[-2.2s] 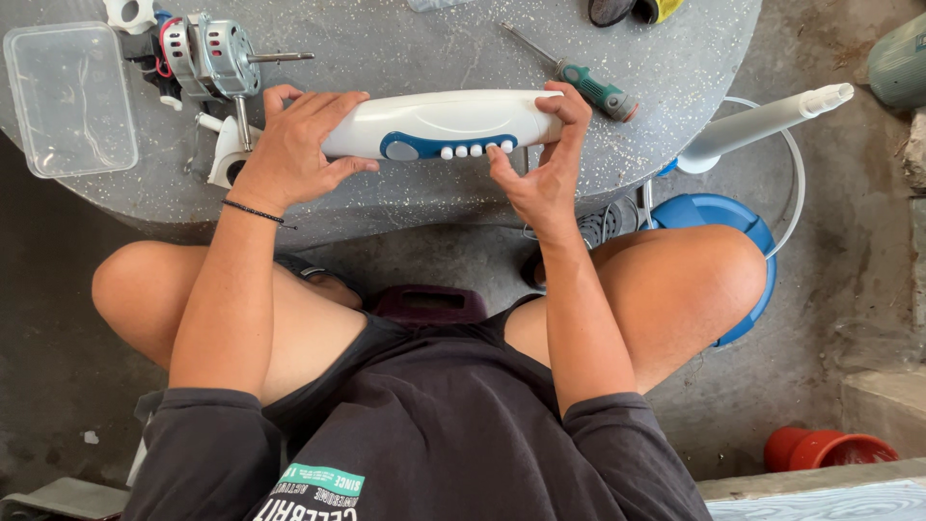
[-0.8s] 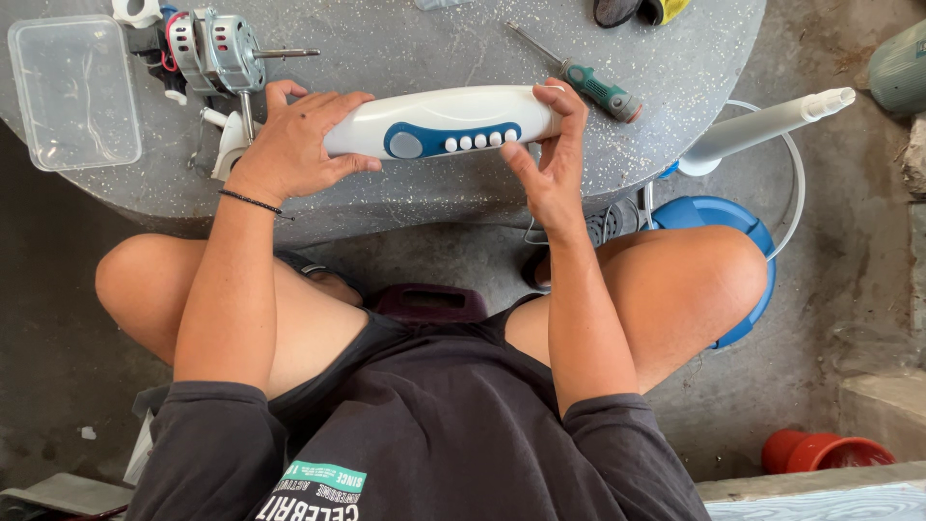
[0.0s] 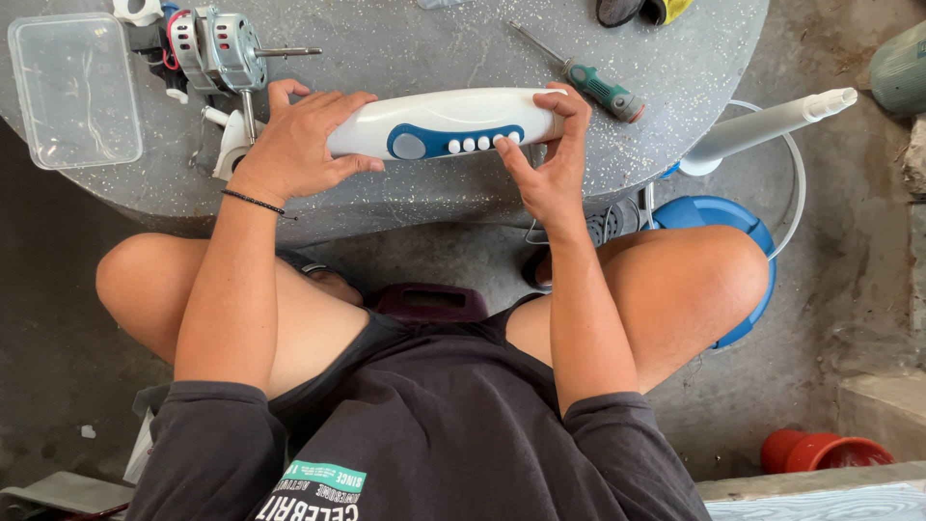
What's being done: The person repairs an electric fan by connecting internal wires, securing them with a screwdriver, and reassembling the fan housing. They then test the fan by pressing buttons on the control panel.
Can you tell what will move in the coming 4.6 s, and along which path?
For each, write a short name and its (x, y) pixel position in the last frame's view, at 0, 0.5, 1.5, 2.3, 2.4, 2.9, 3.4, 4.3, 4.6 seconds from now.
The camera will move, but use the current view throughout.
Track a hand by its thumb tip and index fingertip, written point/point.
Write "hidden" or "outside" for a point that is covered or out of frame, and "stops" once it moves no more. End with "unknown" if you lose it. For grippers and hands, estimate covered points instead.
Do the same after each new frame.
white fan housing front with blue button panel: (444, 123) (443, 124) (443, 124) (444, 122) (444, 124) (447, 124) (444, 121) (443, 156) (439, 153)
white fan housing back shell: hidden hidden hidden hidden hidden hidden hidden (442, 118) (442, 92)
left hand: (379, 172)/(371, 104) (380, 174)/(372, 103) (378, 173)/(370, 100) (382, 171)/(372, 100) (381, 172)/(373, 100) (384, 172)/(374, 102) (382, 170)/(372, 96) (392, 150)/(371, 97) (385, 116)/(365, 94)
right hand: (501, 145)/(542, 99) (508, 143)/(540, 101) (512, 145)/(537, 103) (507, 138)/(537, 105) (498, 147)/(540, 104) (487, 148)/(541, 94) (509, 134)/(531, 107) (520, 170)/(553, 82) (519, 184)/(562, 79)

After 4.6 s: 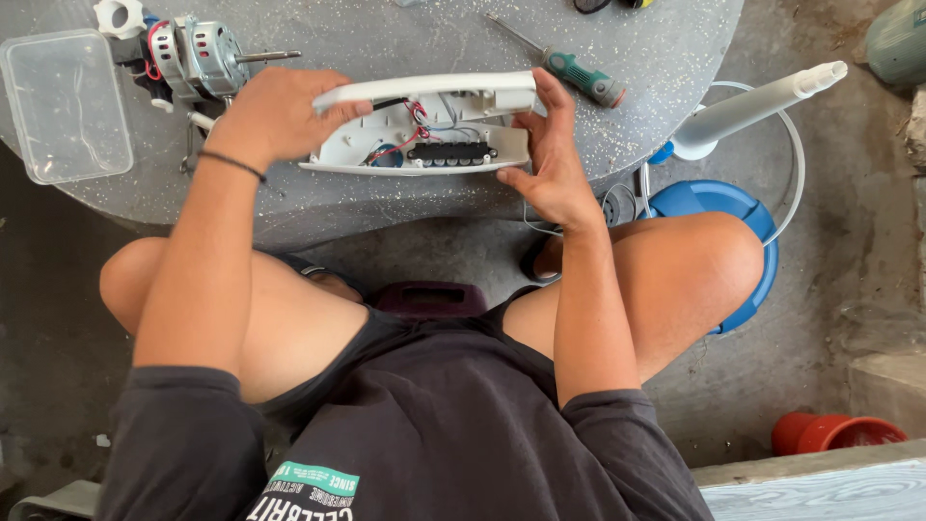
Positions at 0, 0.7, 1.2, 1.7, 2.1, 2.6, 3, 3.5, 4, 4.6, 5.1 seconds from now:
white fan housing front with blue button panel: (422, 151) (429, 166) (435, 159) (433, 158) (430, 165) (423, 161) (424, 161) (414, 172) stops
white fan housing back shell: (427, 91) (402, 111) stops
green and grey screwdriver: (569, 71) (569, 71) (569, 71) (575, 76) (610, 103) (474, 181) (510, 172) (437, 145) (431, 137) (438, 126) (434, 128)
left hand: (367, 116)/(348, 96) (401, 141)/(367, 126) (406, 194)/(393, 155) (414, 196)/(390, 124) (414, 204)/(390, 134) (409, 204)/(386, 137) (414, 205)/(389, 138) (418, 206)/(394, 140) stops
right hand: (504, 177)/(539, 70) (492, 187)/(526, 132) (525, 152)/(551, 118) (585, 102)/(605, 79) (639, 115)/(659, 99) (467, 188)/(502, 161) (505, 158)/(543, 158) (391, 143)/(434, 129) (384, 135)/(429, 126) (385, 119)/(439, 120) (387, 123)/(437, 126)

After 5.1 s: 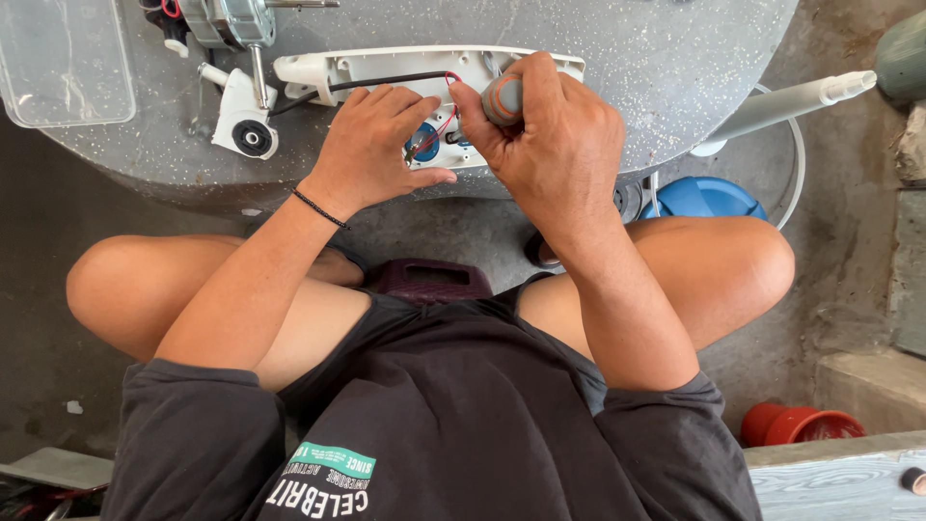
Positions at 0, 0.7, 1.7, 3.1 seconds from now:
white fan housing front with blue button panel: (451, 145) (449, 143) (430, 142) (440, 140)
right hand: (450, 87)/(510, 98) (446, 86)/(508, 101) (430, 106)/(459, 53) (467, 122)/(436, 77)

